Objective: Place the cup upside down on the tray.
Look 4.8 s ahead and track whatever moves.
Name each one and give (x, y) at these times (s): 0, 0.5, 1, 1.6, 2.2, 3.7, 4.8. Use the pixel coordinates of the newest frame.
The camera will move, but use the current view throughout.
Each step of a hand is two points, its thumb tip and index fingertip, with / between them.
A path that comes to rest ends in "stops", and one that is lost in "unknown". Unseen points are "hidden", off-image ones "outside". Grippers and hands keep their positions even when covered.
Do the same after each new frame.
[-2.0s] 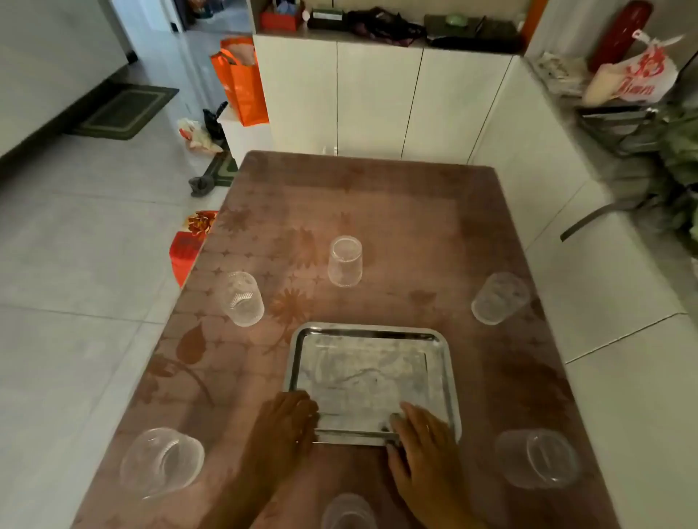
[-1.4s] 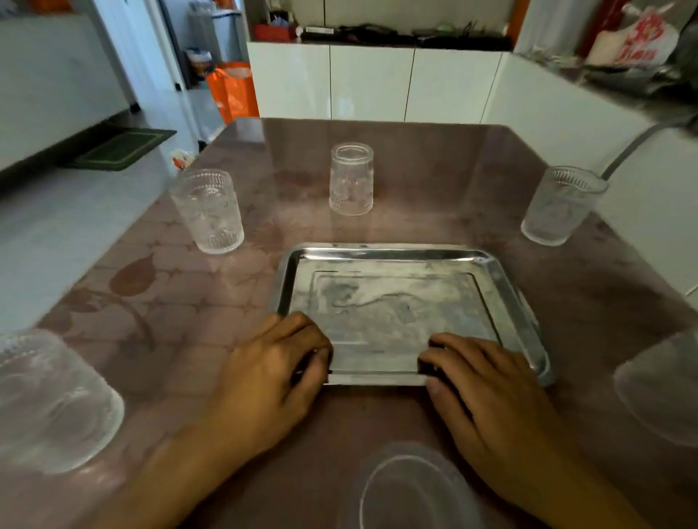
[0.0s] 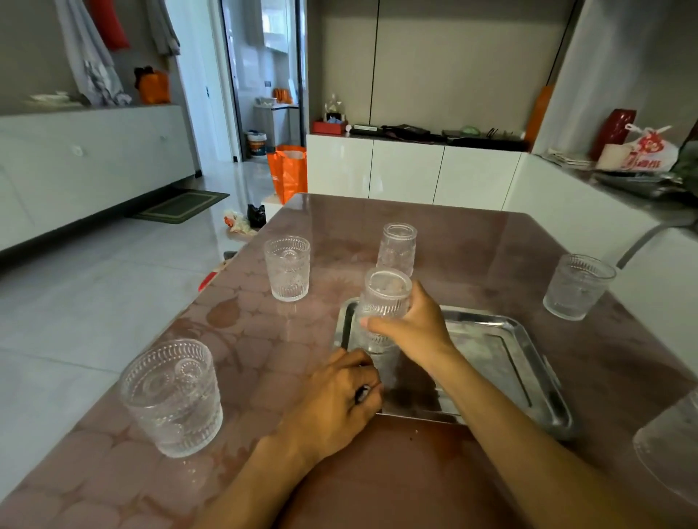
ribbed clear glass cup: (174, 398) (174, 398) (174, 398) (193, 378) (501, 346) (429, 314) (429, 314)
ribbed clear glass cup: (671, 447) (671, 447) (671, 447) (671, 447) (671, 447) outside (483, 320)
left hand: (382, 387)/(376, 400) (381, 384)/(377, 396) (357, 375)/(358, 373) (242, 391)/(172, 323) (415, 387)/(398, 324) (365, 356)/(362, 358) (345, 365)/(348, 336)
right hand: (360, 326)/(383, 286) (397, 363)/(407, 326) (442, 425)/(436, 412) (433, 432)/(431, 410) (518, 322)/(502, 311) (658, 441)/outside (463, 327)/(513, 287)

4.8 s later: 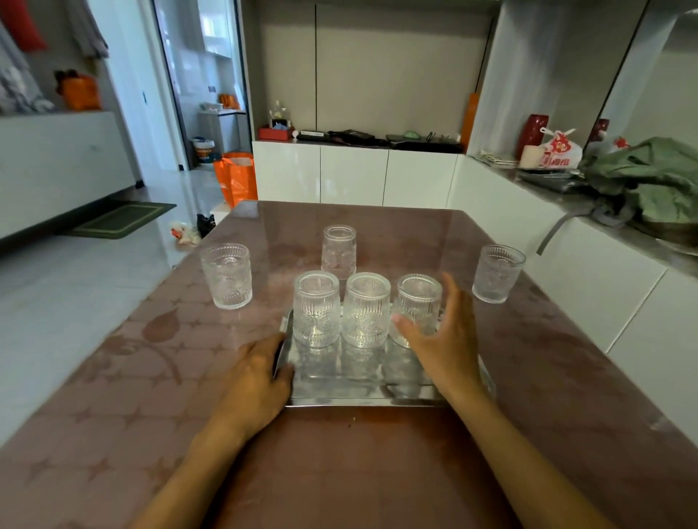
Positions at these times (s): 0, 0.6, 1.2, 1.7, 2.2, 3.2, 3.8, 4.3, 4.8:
ribbed clear glass cup: (228, 276) (228, 276) (231, 272) (306, 332) (314, 350) stops
ribbed clear glass cup: (339, 251) (339, 251) (339, 251) (339, 251) (339, 251) (351, 227) (380, 337) (372, 349) (372, 349)
left hand: (289, 365)/(291, 337) (247, 299)/(208, 280) (255, 299)/(221, 263) (332, 330)/(293, 286) (347, 339)/(321, 307) (364, 230)/(355, 194) (397, 354)/(408, 293) (338, 262)/(337, 248) (257, 311)/(260, 306)
right hand: (395, 318)/(436, 277) (355, 380)/(358, 378) (362, 378)/(363, 371) (394, 354)/(395, 341) (389, 357)/(390, 346) (396, 344)/(394, 343) (483, 330)/(492, 315) (480, 328)/(492, 312) (494, 287)/(539, 276)

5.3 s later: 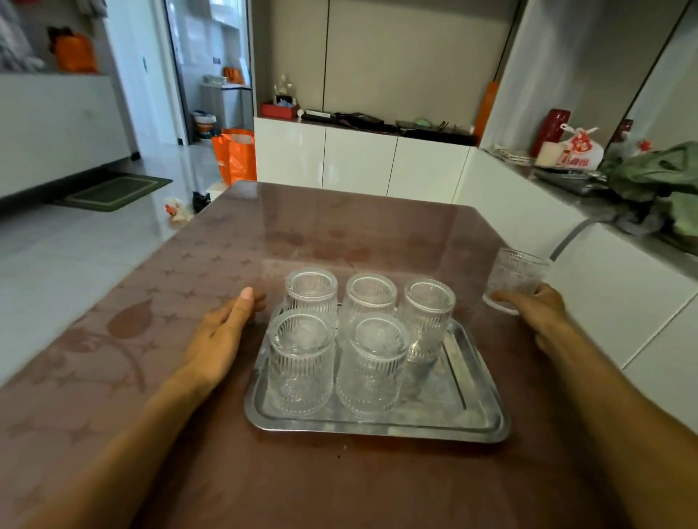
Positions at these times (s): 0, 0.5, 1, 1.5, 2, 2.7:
ribbed clear glass cup: (514, 280) (503, 318) (445, 378) (439, 371) (442, 371) (442, 378)
left hand: (247, 292)/(266, 292) (256, 297)/(276, 300) (264, 298)/(278, 303) (282, 408)/(291, 293) (280, 403)/(288, 291) (314, 359)/(333, 261)
right hand: (492, 292)/(511, 283) (514, 311)/(532, 272) (433, 386)/(443, 332) (446, 428)/(443, 309) (454, 420)/(451, 304) (382, 361)/(365, 260)

